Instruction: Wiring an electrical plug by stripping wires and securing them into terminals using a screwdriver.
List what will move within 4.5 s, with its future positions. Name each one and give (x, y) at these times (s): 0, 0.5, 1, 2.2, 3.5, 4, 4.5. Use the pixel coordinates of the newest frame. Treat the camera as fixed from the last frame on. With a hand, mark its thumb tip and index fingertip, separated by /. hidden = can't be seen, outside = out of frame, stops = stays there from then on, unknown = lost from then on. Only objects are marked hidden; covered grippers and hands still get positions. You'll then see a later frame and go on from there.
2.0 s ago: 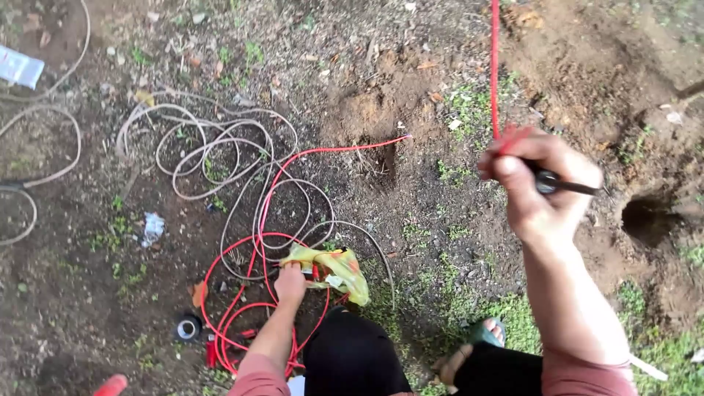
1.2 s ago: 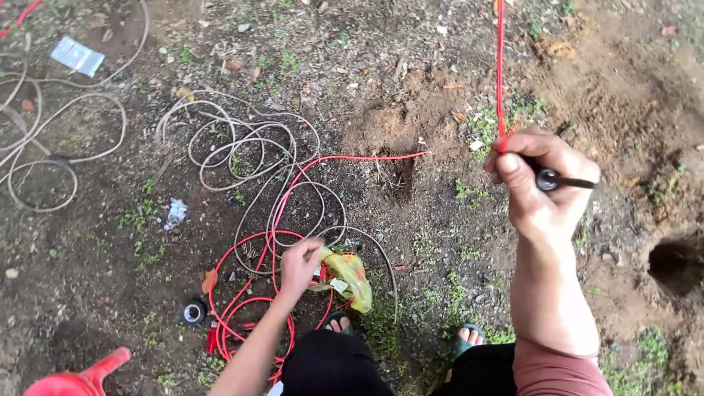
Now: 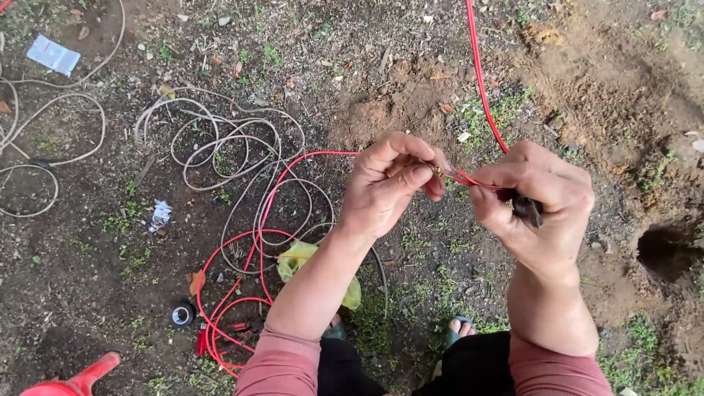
red electrical cable: (482, 93) (485, 89) (478, 90) (499, 71) (475, 95) (480, 90) (486, 96)
black-handled screwdriver: (526, 208) (506, 188) (493, 179) (533, 177) (496, 193) (524, 183) (548, 197)
brass plug pin: (432, 168) (437, 168) (430, 166) (413, 157) (429, 174) (422, 172) (429, 181)
left hand: (427, 170)/(429, 156) (429, 167)/(415, 126) (426, 174)/(424, 158) (404, 155)/(407, 142) (418, 177)/(418, 162) (414, 172)/(413, 158) (419, 181)/(419, 164)
right hand: (472, 192)/(476, 181) (441, 183)/(458, 167) (434, 170)/(443, 163) (499, 152)/(517, 125) (436, 190)/(444, 175) (475, 177)/(481, 139) (507, 176)/(527, 179)

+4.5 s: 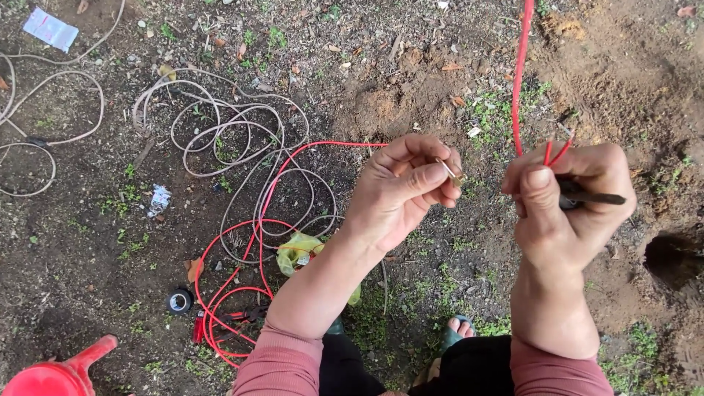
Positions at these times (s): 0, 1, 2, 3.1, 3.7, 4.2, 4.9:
red electrical cable: (518, 82) (524, 93) (502, 88) (492, 86) (485, 87) (523, 87) (507, 86)
black-handled screwdriver: (577, 195) (518, 202) (530, 204) (515, 185) (508, 192) (510, 204) (513, 203)
brass plug pin: (451, 173) (452, 189) (449, 172) (454, 166) (444, 179) (434, 177) (435, 177)
left hand: (440, 172)/(442, 154) (442, 185)/(450, 172) (432, 163)/(441, 148) (436, 168)/(447, 153) (438, 180)/(439, 172) (428, 174)/(429, 167) (429, 176)/(429, 171)
right hand: (535, 171)/(555, 175) (460, 194)/(466, 185) (471, 186)/(480, 184) (457, 174)/(467, 164) (446, 189)/(460, 181) (462, 193)/(450, 180) (458, 194)/(463, 183)

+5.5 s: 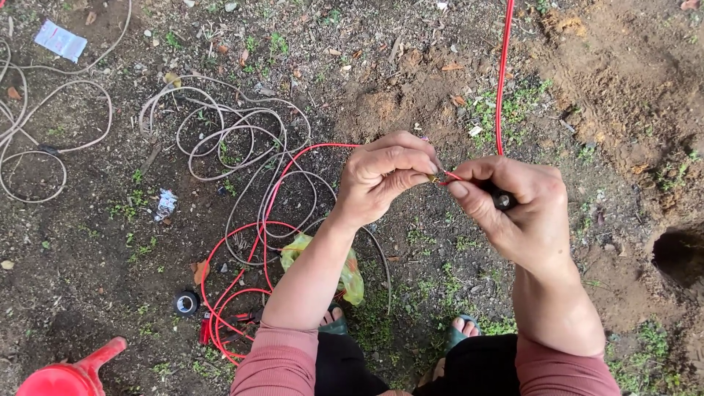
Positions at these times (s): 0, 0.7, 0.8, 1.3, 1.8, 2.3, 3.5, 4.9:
red electrical cable: (499, 88) (495, 88) (495, 87) (479, 82) (480, 82) (472, 82) (478, 71) (463, 116)
black-handled screwdriver: (502, 200) (493, 190) (493, 188) (486, 189) (481, 192) (476, 181) (483, 170) (468, 166)
brass plug pin: (433, 177) (435, 169) (436, 170) (432, 167) (432, 169) (426, 162) hidden (409, 140)
left hand: (429, 177)/(433, 172) (427, 169)/(434, 165) (425, 170)/(434, 165) (423, 170)/(434, 163) (420, 172)/(430, 166) (421, 165)/(428, 159) (424, 173)/(437, 171) (397, 142)/(402, 133)
right hand: (450, 189)/(457, 185) (447, 167)/(453, 170) (447, 165)/(452, 168) (442, 162)/(446, 166) (439, 165)/(447, 173) (433, 160)/(438, 164) (437, 177)/(443, 169) (458, 173)/(469, 149)

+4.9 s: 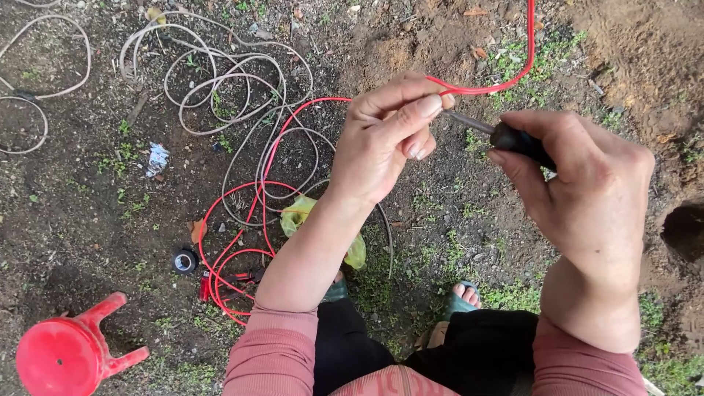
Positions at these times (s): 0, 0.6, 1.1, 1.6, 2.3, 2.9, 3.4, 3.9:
red electrical cable: (520, 75) (511, 68) (498, 62) (492, 55) (482, 51) (474, 52) (473, 56) (460, 57)
black-handled screwdriver: (508, 137) (503, 126) (500, 127) (492, 127) (489, 122) (495, 119) (499, 116) (485, 127)
brass plug pin: (445, 102) (441, 98) (432, 93) (420, 87) (416, 83) (417, 84) (417, 89) (413, 89)
left hand: (428, 104)/(439, 93) (431, 101)/(439, 92) (419, 96)/(427, 85) (408, 93)/(417, 81) (403, 88)/(411, 76) (411, 91)/(419, 75) (417, 100)/(421, 76) (410, 98)/(417, 78)
right hand: (494, 144)/(513, 116) (491, 131)/(509, 94) (495, 133)/(524, 98) (487, 136)/(525, 119) (489, 134)/(523, 107) (496, 124)/(522, 110) (505, 123)/(531, 108) (486, 136)/(497, 127)

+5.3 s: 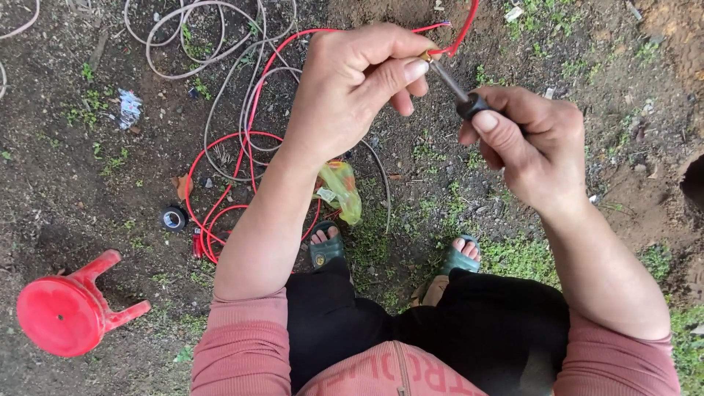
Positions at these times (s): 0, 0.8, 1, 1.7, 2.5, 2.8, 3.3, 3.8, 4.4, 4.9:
red electrical cable: (462, 33) (455, 38) (461, 40) (458, 44) (466, 50) (482, 56) (491, 55) (493, 57) (493, 58) (481, 53)
black-handled screwdriver: (471, 106) (464, 121) (464, 125) (459, 124) (526, 67) (504, 63) (518, 64) (510, 72) (515, 71) (558, 73)
brass plug pin: (426, 57) (422, 68) (422, 69) (422, 75) (426, 79) (427, 81) hidden hidden hidden hidden
left hand: (425, 65)/(438, 52) (419, 75)/(434, 66) (420, 76)/(432, 70) (414, 81)/(431, 77) (437, 95)/(441, 96) (415, 74)/(417, 82) (429, 97)/(435, 72) (433, 80)/(427, 82) (426, 94)/(440, 88) (437, 80)/(432, 87)
right hand: (476, 117)/(466, 105) (468, 122)/(446, 121) (470, 116)/(441, 129) (459, 128)/(439, 120) (488, 64)/(474, 56) (460, 75)/(457, 64) (472, 71)/(474, 63) (445, 83)/(457, 72) (454, 80)/(467, 70) (511, 45)/(531, 9)

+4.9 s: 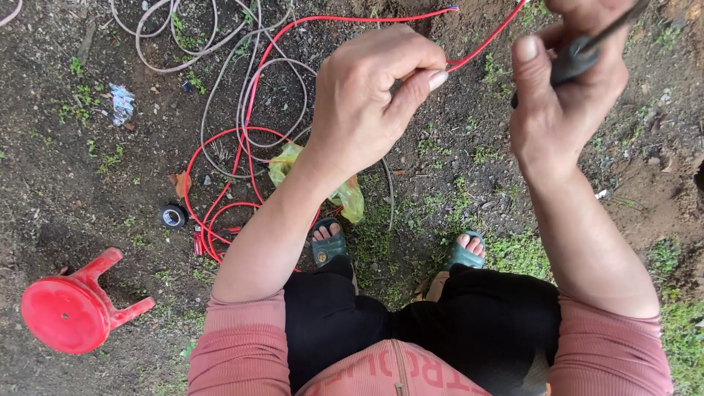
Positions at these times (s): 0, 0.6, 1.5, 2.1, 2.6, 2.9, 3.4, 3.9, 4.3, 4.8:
red electrical cable: (489, 40) (540, 12) (534, 16) (533, 23) (523, 26) (509, 29) (524, 27) (493, 37) (498, 39) (569, 38)
black-handled screwdriver: (572, 61) (530, 91) (525, 96) (504, 110) (521, 107) (516, 112) (521, 107) (533, 100) (525, 104) (545, 125)
brass plug pin: hidden (453, 73) hidden hidden (440, 103) (423, 120) (432, 117) (441, 115) (446, 108) (452, 100)
left hand: (442, 69)/(437, 77) (448, 72)/(443, 57) (450, 68)/(452, 68) (438, 61)/(443, 68) (445, 90)/(452, 85) (447, 108)/(448, 101) (462, 80)/(453, 91) (457, 93)/(464, 92) (462, 93)/(451, 102) (442, 127)/(449, 68)
right hand: (522, 30)/outside (461, 73)/(482, 74) (456, 81)/(476, 82) (452, 88)/(469, 92) (452, 102)/(475, 105) (444, 113)/(466, 111) (450, 100)/(473, 99) (466, 115)/(473, 107) (456, 120)/(468, 114) (478, 100)/(498, 102)

